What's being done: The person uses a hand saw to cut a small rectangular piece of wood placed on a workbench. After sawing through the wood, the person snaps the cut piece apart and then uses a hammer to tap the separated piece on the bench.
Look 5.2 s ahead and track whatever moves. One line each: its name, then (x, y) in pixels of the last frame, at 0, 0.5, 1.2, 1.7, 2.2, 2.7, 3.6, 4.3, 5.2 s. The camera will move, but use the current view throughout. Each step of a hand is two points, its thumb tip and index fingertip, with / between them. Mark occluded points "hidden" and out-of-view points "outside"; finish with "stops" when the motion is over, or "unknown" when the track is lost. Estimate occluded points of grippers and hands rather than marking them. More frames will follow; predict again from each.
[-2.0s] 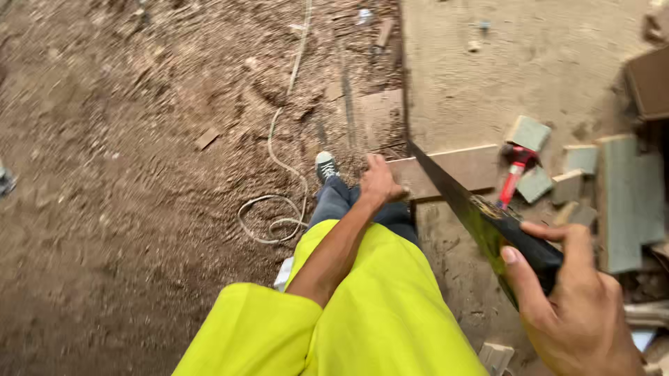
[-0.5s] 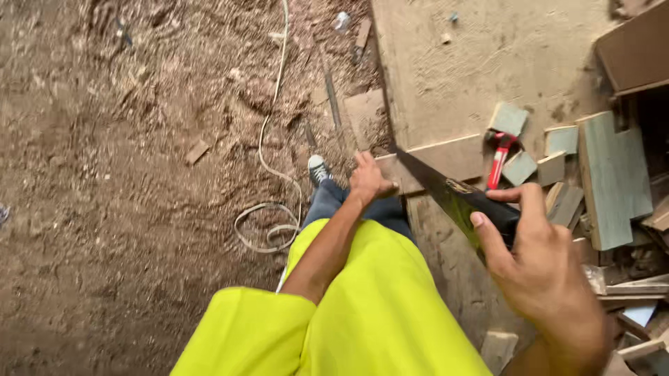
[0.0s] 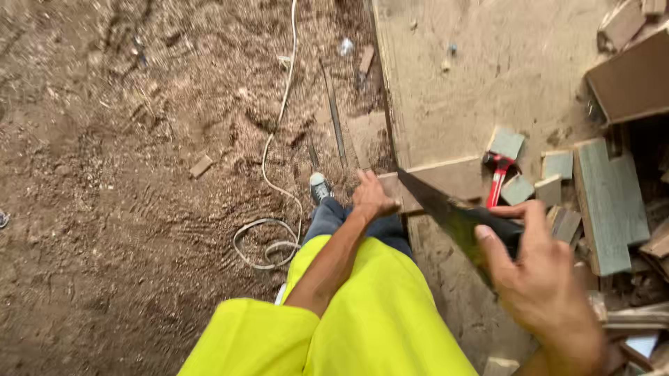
hand saw with black handle: (460, 221) (459, 215) (419, 186) (427, 192) (438, 203) (461, 214) (436, 207) (410, 191) (429, 196)
right hand: (487, 237)/(508, 228) (487, 222)/(504, 213) (433, 187)/(452, 180) (449, 190)/(473, 171) (459, 212)/(479, 200) (497, 231)/(513, 220) (465, 221)/(480, 208) (423, 192)/(439, 179) (446, 191)/(463, 184)

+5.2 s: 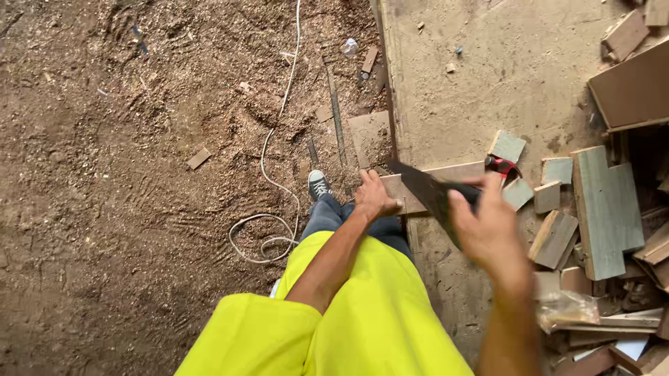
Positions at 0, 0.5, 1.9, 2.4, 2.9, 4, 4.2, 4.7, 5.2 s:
hand saw with black handle: (433, 195) (419, 180) (482, 172) (514, 175) (474, 184) (410, 179) stops
long brown rectangular wooden board: (432, 188) (434, 181) (446, 178) (450, 159) (415, 183) (418, 179) (420, 179) (422, 178) (423, 168)
left hand: (399, 199)/(370, 173) (401, 197)/(371, 168) (394, 170)/(388, 167) (397, 174)/(397, 166) (361, 160)/(357, 162) (384, 169)/(367, 164) (385, 171)/(366, 163) (391, 190)/(375, 160) (394, 184)/(374, 161)
right hand: (451, 191)/(466, 185) (424, 181)/(443, 166) (498, 247)/(516, 241) (521, 253)/(544, 248) (490, 249)/(522, 238) (420, 224)/(418, 233) (420, 223)/(420, 236) (421, 225)/(420, 237) (416, 233)/(420, 246)

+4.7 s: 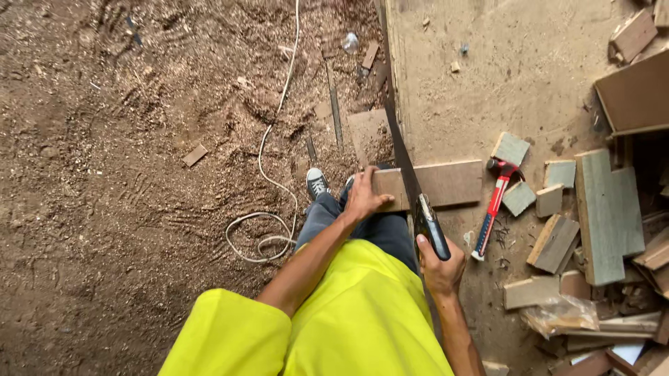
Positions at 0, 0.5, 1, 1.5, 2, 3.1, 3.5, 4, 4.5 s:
hand saw with black handle: (412, 185) (408, 185) (419, 189) (427, 231) (410, 209) (398, 172) (423, 240) (418, 224) (403, 176)
long brown rectangular wooden board: (424, 185) (425, 175) (429, 172) (425, 176) (425, 187) stops
right hand: (421, 233)/(421, 245) (417, 241)/(421, 254) (424, 236)/(432, 248) (440, 296)/(444, 312) (417, 261)/(424, 274) (402, 219)/(410, 232) (438, 306)/(450, 320) (429, 285)/(439, 301) (409, 218)/(419, 231)

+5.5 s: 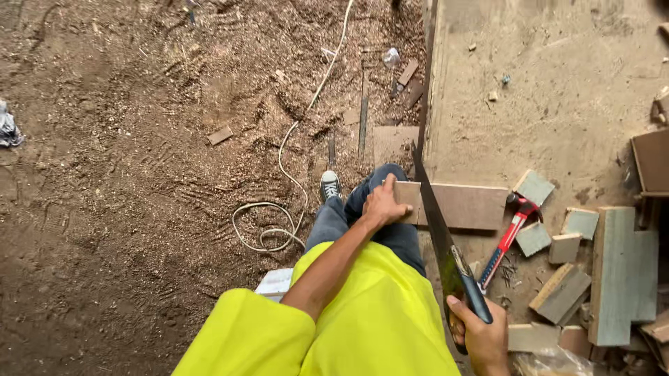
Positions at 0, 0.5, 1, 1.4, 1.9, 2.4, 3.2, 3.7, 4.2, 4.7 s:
hand saw with black handle: (443, 245) (436, 234) (428, 191) (438, 232) (446, 248) (436, 217) (444, 235) (429, 222) (414, 177) (419, 192)
long brown rectangular wooden board: (448, 206) (448, 202) (451, 199) (447, 198) (447, 192) (441, 191) (444, 203) (442, 189) (438, 184) (435, 188)
left hand: (411, 206)/(393, 176) (411, 204)/(393, 178) (411, 206)/(392, 179) (408, 204)/(389, 181) (406, 203)/(387, 180) (405, 201)/(383, 178) (406, 205)/(388, 177) (404, 203)/(381, 181) (400, 198)/(376, 178) (401, 199)/(377, 176)
right hand: (452, 299)/(460, 312) (443, 298)/(453, 314) (428, 238)/(435, 251) (447, 284)/(454, 297) (452, 315)/(461, 331) (446, 273)/(452, 287) (455, 287)/(456, 289) (433, 282)/(444, 295) (412, 219)/(424, 227) (426, 233)/(431, 247)

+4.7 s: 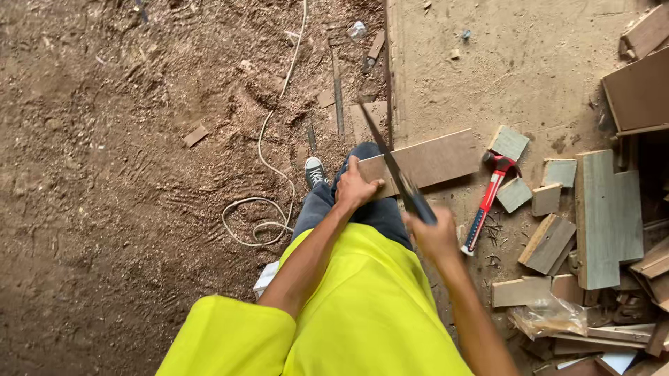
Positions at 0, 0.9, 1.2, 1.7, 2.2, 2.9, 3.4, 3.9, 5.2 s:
hand saw with black handle: (396, 174) (411, 207) (400, 189) (411, 206) (432, 236) (445, 237) (455, 215) (450, 218) (585, 220)
long brown rectangular wooden board: (416, 166) (423, 167) (422, 164) (425, 174) (423, 168) (424, 169) (424, 169) (425, 170) (469, 157)
left hand: (384, 181)/(357, 160) (389, 181)/(363, 159) (388, 178)/(361, 159) (389, 183)/(367, 159) (386, 183)/(361, 160) (389, 179)/(365, 154) (388, 181)/(362, 155) (392, 182)/(366, 160) (406, 171)/(404, 165)
right hand: (407, 216)/(413, 229) (421, 266)/(427, 282) (404, 239)/(418, 252) (418, 265)/(424, 277) (446, 291)/(459, 288) (459, 264)/(468, 278) (477, 213)/(483, 233) (473, 229)/(480, 249) (577, 294)/(580, 300)

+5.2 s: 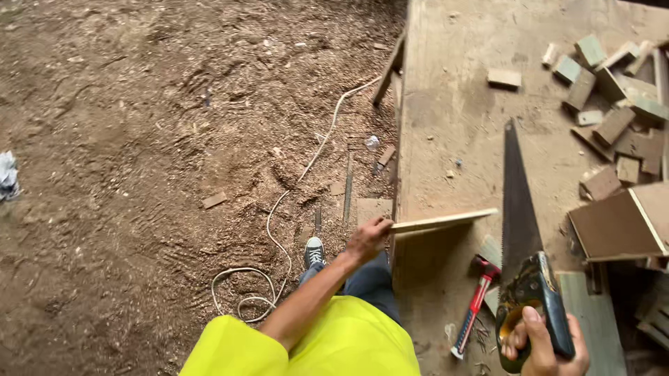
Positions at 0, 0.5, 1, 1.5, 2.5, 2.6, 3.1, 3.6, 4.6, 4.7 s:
hand saw with black handle: (523, 251) (506, 250) (414, 246) (395, 248) (409, 288) (392, 249) (400, 273) (398, 289) (400, 282) (397, 276)
long brown rectangular wooden board: (441, 222) (428, 229) (409, 227) (402, 232) (407, 245) (404, 245) (405, 249) (399, 241) stops
left hand: (394, 232)/(393, 227) (388, 218)/(382, 220) (372, 236)/(360, 220) (375, 247)/(360, 218) (377, 257)/(367, 228) (377, 257)/(367, 227) (376, 254)/(367, 226) (373, 253)/(362, 225) (372, 248)/(362, 221) (372, 247)/(361, 219)
right hand: (530, 311)/(535, 319) (511, 311)/(517, 320) (417, 297)/(430, 306) (402, 287)/(409, 296) (417, 334)/(426, 328) (398, 289)/(406, 286) (405, 319)/(416, 329) (406, 346)/(417, 357) (406, 344)/(416, 354) (402, 334)/(411, 340)

